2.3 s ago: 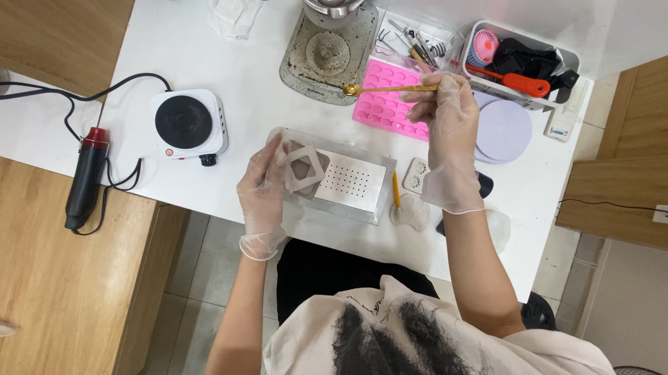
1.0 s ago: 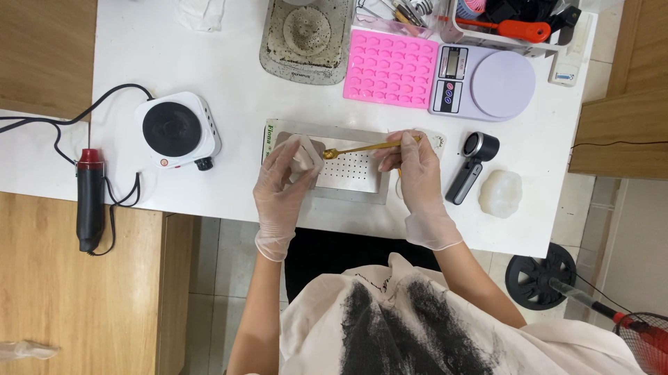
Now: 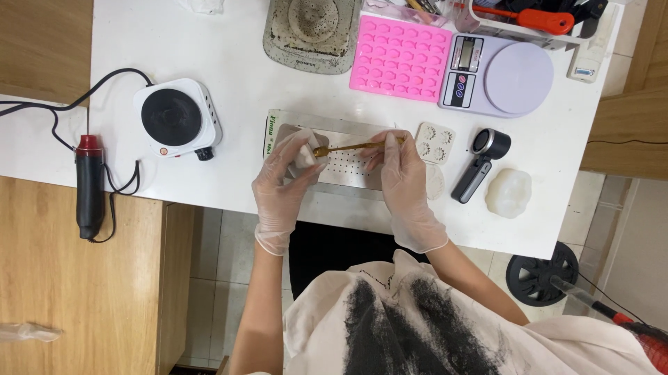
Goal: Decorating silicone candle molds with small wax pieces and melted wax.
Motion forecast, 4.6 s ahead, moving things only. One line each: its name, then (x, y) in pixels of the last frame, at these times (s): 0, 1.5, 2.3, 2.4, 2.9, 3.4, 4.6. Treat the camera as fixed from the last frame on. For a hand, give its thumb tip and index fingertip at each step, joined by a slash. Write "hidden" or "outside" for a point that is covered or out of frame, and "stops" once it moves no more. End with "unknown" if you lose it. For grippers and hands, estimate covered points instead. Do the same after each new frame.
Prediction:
long gold spoon: (358, 146) (341, 149) (336, 153) (336, 156) (394, 67) outside (376, 94)
right hand: (390, 137)/(376, 142) (354, 156)/(349, 150) (346, 157)/(343, 152) (344, 162)/(342, 156) (443, 71)/(422, 74) outside (426, 69)/(404, 83)

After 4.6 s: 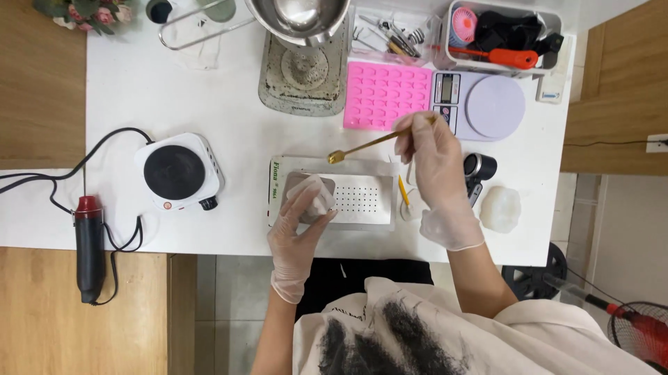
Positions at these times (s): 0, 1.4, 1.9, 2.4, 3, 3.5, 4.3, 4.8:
long gold spoon: (378, 140) (350, 197) (348, 197) (344, 197) (348, 192) outside (322, 1) (387, 96)
right hand: (423, 116)/(403, 128) (359, 199)/(356, 196) (356, 198)/(353, 195) (351, 203)/(350, 195) (360, 198)/(356, 192) outside outside (437, 73)/(414, 85)

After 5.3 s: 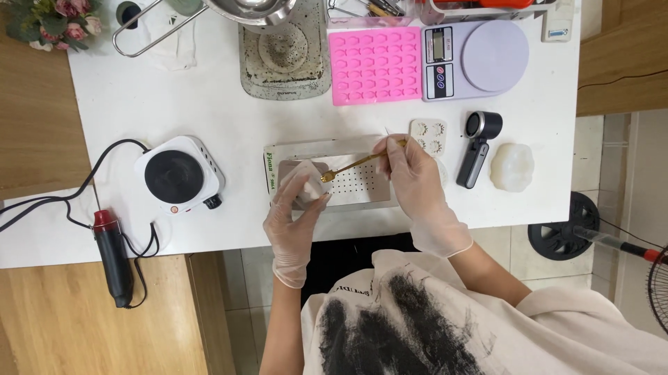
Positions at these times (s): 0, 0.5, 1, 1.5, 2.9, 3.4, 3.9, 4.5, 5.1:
long gold spoon: (363, 160) (345, 176) (340, 175) (338, 175) (340, 178) (343, 175) (344, 176) (349, 181) (363, 179)
right hand: (391, 144)/(377, 153) (361, 172)/(355, 173) (352, 176)/(347, 174) (351, 178)/(345, 174) (351, 180)/(347, 175) (357, 175)/(352, 173) (358, 174)/(352, 174) (364, 180)/(358, 180) (376, 176)/(371, 174)

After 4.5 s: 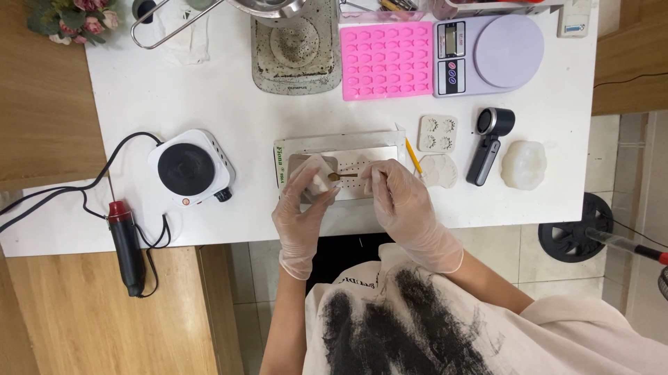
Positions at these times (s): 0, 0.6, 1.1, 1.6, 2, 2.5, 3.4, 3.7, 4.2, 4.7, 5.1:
long gold spoon: (358, 175) (372, 173) (405, 103) outside outside outside (373, 154) (364, 165) (357, 175) stops
right hand: (373, 175)/(367, 174) (386, 170)/(380, 168) (445, 97)/(423, 100) outside outside outside (400, 141)/(386, 152) (381, 163)/(374, 164) (368, 185)/(364, 177) (366, 194)/(360, 184) (367, 194)/(360, 184)

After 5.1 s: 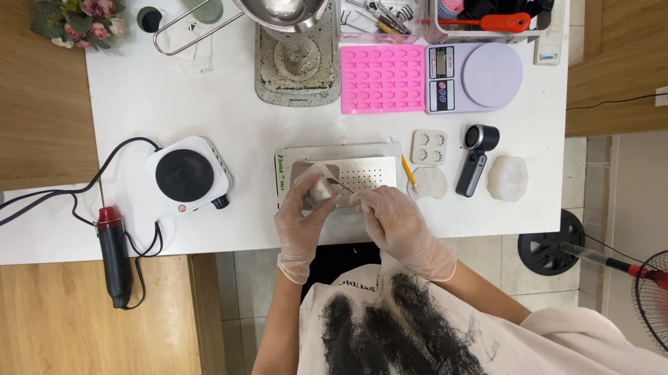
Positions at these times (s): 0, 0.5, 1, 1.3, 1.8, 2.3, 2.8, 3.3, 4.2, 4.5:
long gold spoon: (352, 192) (350, 188) (351, 184) (351, 180) (352, 183) (406, 82) outside outside outside outside
right hand: (363, 206)/(358, 196) (363, 202)/(355, 193) (366, 195)/(361, 188) (369, 186)/(362, 184) (367, 190)/(361, 186) (474, 79)/(441, 84) outside outside outside outside

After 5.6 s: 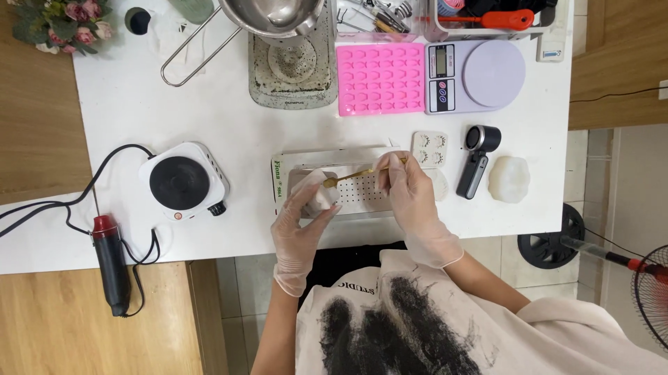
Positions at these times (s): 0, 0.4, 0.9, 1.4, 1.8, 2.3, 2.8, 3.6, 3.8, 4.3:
long gold spoon: (362, 173) (352, 182) (345, 194) (346, 193) (349, 192) (348, 194) (347, 195) (348, 198) stops
right hand: (394, 160)/(380, 169) (374, 181)/(367, 184) (356, 205)/(351, 198) (360, 206)/(353, 199) (362, 203)/(355, 197) (362, 204)/(358, 199) (359, 205)/(354, 199) (363, 206)/(358, 204) (365, 207)/(361, 207) (367, 209)/(361, 208)

